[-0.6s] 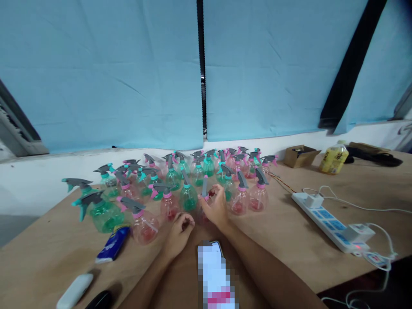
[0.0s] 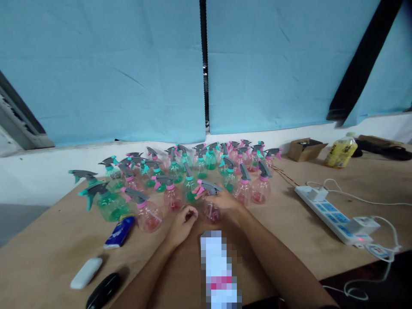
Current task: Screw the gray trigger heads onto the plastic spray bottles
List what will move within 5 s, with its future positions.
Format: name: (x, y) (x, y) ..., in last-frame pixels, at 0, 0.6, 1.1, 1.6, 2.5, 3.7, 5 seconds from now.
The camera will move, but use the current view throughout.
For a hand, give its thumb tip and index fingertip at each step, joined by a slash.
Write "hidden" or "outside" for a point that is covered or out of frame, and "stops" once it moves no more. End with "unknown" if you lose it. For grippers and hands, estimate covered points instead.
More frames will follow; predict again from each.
pink spray bottle with gray trigger head: (212, 205) (213, 210) (211, 210) (211, 209) (210, 210) (213, 187) (206, 182)
right hand: (205, 199)/(195, 193) (206, 200)/(201, 201) (207, 201)/(202, 202) (207, 201)/(202, 202) (206, 201)/(200, 201) (212, 185)/(214, 172) (223, 185)/(230, 171)

